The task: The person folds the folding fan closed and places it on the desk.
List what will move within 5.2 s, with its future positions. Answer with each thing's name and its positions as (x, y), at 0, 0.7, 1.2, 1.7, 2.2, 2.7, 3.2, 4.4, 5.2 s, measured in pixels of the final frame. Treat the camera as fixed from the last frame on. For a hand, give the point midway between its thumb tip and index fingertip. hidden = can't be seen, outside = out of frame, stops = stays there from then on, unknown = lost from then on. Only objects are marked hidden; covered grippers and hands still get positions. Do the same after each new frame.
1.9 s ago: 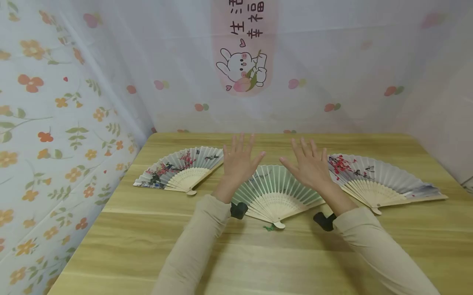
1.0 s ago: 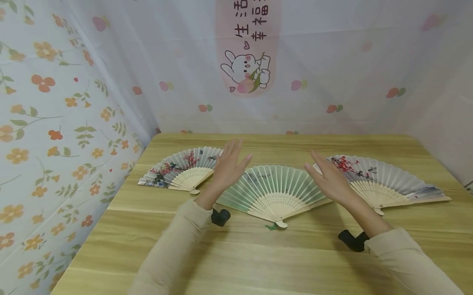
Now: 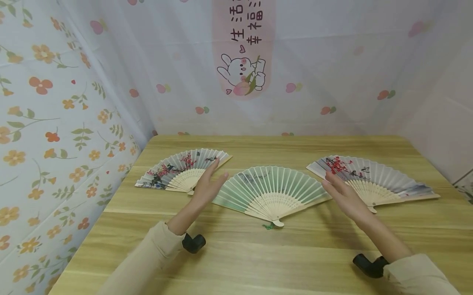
left hand: (225, 165) (218, 182) (218, 190) (216, 195) (217, 195) (217, 196) (218, 198) stops
right hand: (329, 177) (332, 195) (332, 199) (331, 202) (335, 198) (336, 196) (336, 196) (336, 198) (334, 199)

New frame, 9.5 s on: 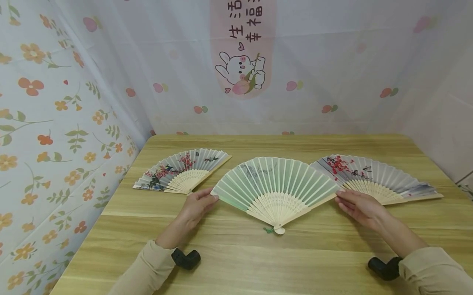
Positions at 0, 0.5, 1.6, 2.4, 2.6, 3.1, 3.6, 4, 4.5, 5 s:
green folding fan: (276, 193) (275, 183) (266, 173) (265, 176) (265, 178) (265, 180) (265, 182) (265, 184) stops
left hand: (218, 194) (214, 186) (209, 169) (212, 167) (215, 166) (219, 163) (222, 163) (224, 161) (227, 161) (229, 160)
right hand: (343, 193) (345, 191) (334, 177) (327, 174) (326, 173) (324, 172) (320, 171) (316, 169) (311, 168) (307, 167)

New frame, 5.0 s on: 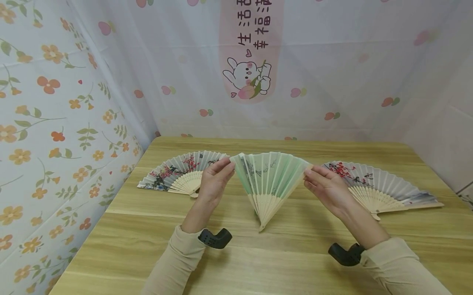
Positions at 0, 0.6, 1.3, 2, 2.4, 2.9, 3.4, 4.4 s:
left hand: (235, 162) (240, 161) (247, 159) (251, 159) (254, 159) (256, 160) (251, 158) (256, 158)
right hand: (310, 171) (305, 170) (297, 169) (292, 168) stops

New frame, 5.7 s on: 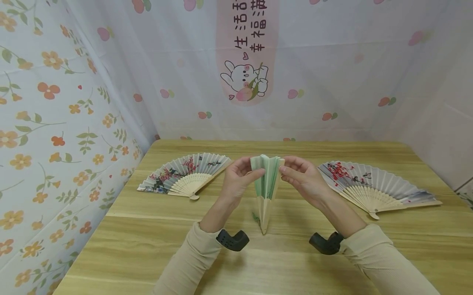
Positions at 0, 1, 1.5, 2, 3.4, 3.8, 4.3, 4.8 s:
left hand: (264, 165) (267, 165) (269, 166) (270, 165) (272, 169) (272, 183) (274, 191) (272, 187)
right hand: (283, 165) (278, 167) (277, 168) (276, 170) (276, 170) (278, 180) (277, 189) (274, 181)

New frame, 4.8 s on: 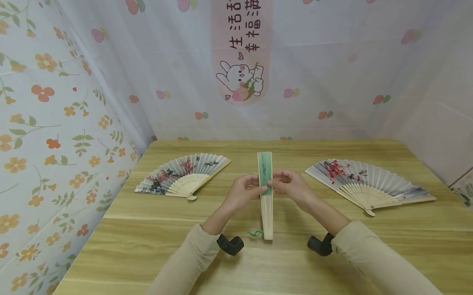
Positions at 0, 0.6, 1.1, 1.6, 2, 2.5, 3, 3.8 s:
green folding fan: (266, 195) (262, 197) (259, 199) (259, 202) stops
left hand: (269, 186) (264, 183) (260, 184) (258, 187) (258, 189) (258, 189) (257, 189) (251, 178)
right hand: (271, 180) (268, 182) (265, 185) (266, 188) (266, 188) (266, 187) (267, 187) (271, 186)

